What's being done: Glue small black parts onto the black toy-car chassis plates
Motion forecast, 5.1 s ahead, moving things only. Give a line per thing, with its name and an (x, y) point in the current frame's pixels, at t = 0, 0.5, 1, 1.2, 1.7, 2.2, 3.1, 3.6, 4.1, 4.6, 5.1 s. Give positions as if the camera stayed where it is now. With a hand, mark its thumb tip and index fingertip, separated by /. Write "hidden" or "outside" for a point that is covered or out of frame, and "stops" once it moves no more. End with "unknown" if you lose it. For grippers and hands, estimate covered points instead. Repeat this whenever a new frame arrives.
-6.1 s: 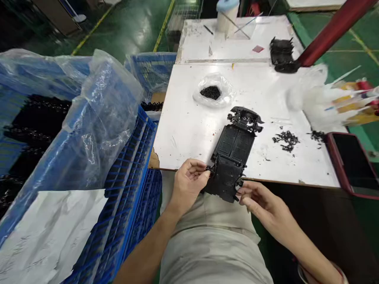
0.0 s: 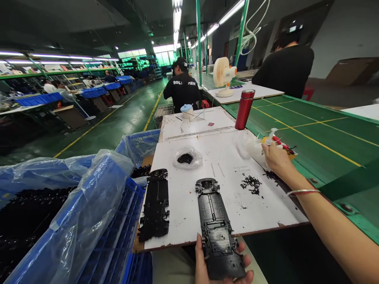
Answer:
black toy-car chassis plate: (217, 229) (223, 228) (214, 208) (216, 210) (216, 208) (216, 208) (216, 207) (215, 207) (216, 206) (225, 206) (230, 202)
clear glue syringe with blue tip: hidden (276, 167) (277, 265) outside (247, 279) (244, 274) (256, 265) (248, 270) (272, 237) (313, 229) (295, 235)
left hand: (198, 231)/(237, 242) (206, 228)/(250, 239) (203, 215)/(232, 216) (205, 216)/(232, 215) (206, 215)/(237, 218) (207, 214)/(236, 215) (208, 215)/(233, 215) (208, 215)/(232, 216) (209, 213)/(231, 214) (216, 210)/(233, 209) (226, 207)/(242, 208)

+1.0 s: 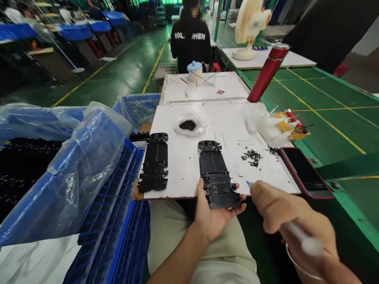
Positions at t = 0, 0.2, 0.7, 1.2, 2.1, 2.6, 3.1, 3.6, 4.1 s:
black toy-car chassis plate: (216, 174) (217, 176) (218, 174) (218, 174) (217, 174) (216, 173) (218, 173) (227, 174) (232, 172)
clear glue syringe with blue tip: (287, 223) (264, 236) (244, 230) (242, 226) (255, 222) (245, 224) (278, 202) (326, 200) (301, 203)
left hand: (204, 179)/(233, 183) (205, 179)/(232, 182) (206, 180)/(237, 185) (208, 179)/(236, 182) (208, 179)/(233, 182) (208, 180)/(233, 183) (210, 178)/(232, 181) (218, 176)/(235, 177) (227, 175)/(242, 178)
right hand: (317, 261)/(273, 236) (286, 265)/(267, 265) (250, 265)/(250, 253) (242, 251)/(247, 243) (265, 241)/(251, 235) (251, 244)/(241, 238) (303, 199)/(272, 210) outside/(372, 223) (344, 200)/(317, 212)

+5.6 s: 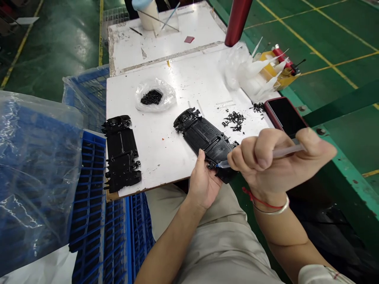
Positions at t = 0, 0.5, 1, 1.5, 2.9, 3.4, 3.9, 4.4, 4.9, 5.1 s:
black toy-car chassis plate: (205, 143) (205, 144) (202, 150) (196, 156) (192, 150) stops
clear glue syringe with blue tip: (264, 155) (284, 160) (342, 43) (307, 42) (289, 54) stops
left hand: (203, 148)/(220, 148) (202, 148)/(219, 143) (206, 172)/(203, 157) (203, 192)/(199, 180) unknown
right hand: (311, 126)/(276, 170) (361, 127)/(313, 171) outside/(376, 9) (338, 1)/outside (232, 112)/(230, 117) (201, 165)/(198, 168) (186, 203)/(184, 208) (194, 208)/(204, 210) (196, 200)/(200, 203) (196, 193)/(200, 198)

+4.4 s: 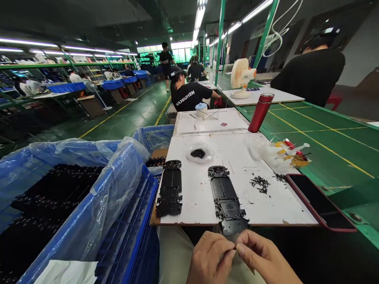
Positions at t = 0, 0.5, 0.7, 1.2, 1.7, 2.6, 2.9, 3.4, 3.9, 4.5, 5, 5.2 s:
black toy-car chassis plate: (227, 201) (227, 201) (227, 201) (227, 201) (229, 196) (235, 195) stops
left hand: (229, 248)/(233, 249) (227, 239)/(234, 243) (228, 232)/(233, 234) (234, 230)/(239, 232) (238, 205)/(242, 206) (255, 203)/(253, 207) (253, 202)/(257, 206) (249, 204)/(257, 205) (249, 204)/(258, 207) (250, 204)/(259, 206) (244, 203)/(256, 197) (232, 206)/(235, 197)
right hand: (235, 242)/(240, 255) (236, 237)/(235, 249) (235, 231)/(235, 243) (248, 227)/(245, 231) (248, 225)/(251, 216) (256, 217)/(250, 208) (256, 216)/(250, 207) (256, 216)/(250, 207) (257, 216)/(250, 206) (258, 216)/(252, 207) stops

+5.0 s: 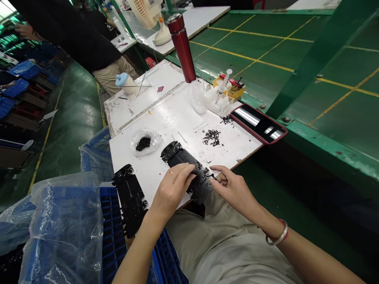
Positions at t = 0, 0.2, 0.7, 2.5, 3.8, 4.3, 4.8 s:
black toy-car chassis plate: (188, 170) (186, 170) (181, 174) (175, 185) (167, 184) (162, 185) (159, 185)
left hand: (191, 178)/(196, 168) (181, 190)/(179, 181) (192, 199)/(179, 188) (178, 204)/(177, 190) (162, 201)/(162, 189) (170, 199)/(164, 187) (169, 199)/(162, 186)
right hand: (211, 178)/(208, 169) (210, 179)/(208, 170) (206, 182)/(206, 175) (132, 147)/(131, 147) (162, 178)/(163, 181) (161, 191)/(161, 191) (160, 192)/(161, 192)

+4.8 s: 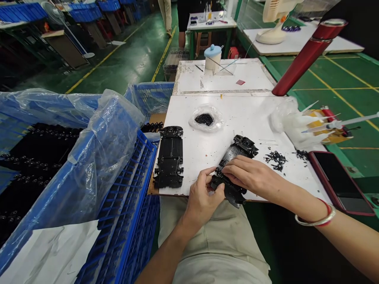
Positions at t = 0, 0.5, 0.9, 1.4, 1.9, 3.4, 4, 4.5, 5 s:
black toy-car chassis plate: (235, 170) (236, 169) (238, 170) (238, 171) (238, 172) (242, 168) (222, 166) (239, 161) (244, 163)
left hand: (221, 185)/(216, 169) (223, 184)/(218, 168) (215, 175)/(219, 173) (219, 174)/(218, 170) (219, 176)/(217, 172) (221, 187)/(219, 181) (193, 185)/(191, 172) (185, 153)/(173, 148) (189, 138)/(182, 134)
right hand: (227, 174)/(224, 175) (232, 173)/(222, 172) (231, 174)/(222, 173) (231, 177)/(225, 177) (231, 181)/(225, 184) (253, 218)/(248, 204) (241, 201)/(236, 192) (254, 201)/(250, 190) (260, 206)/(254, 192)

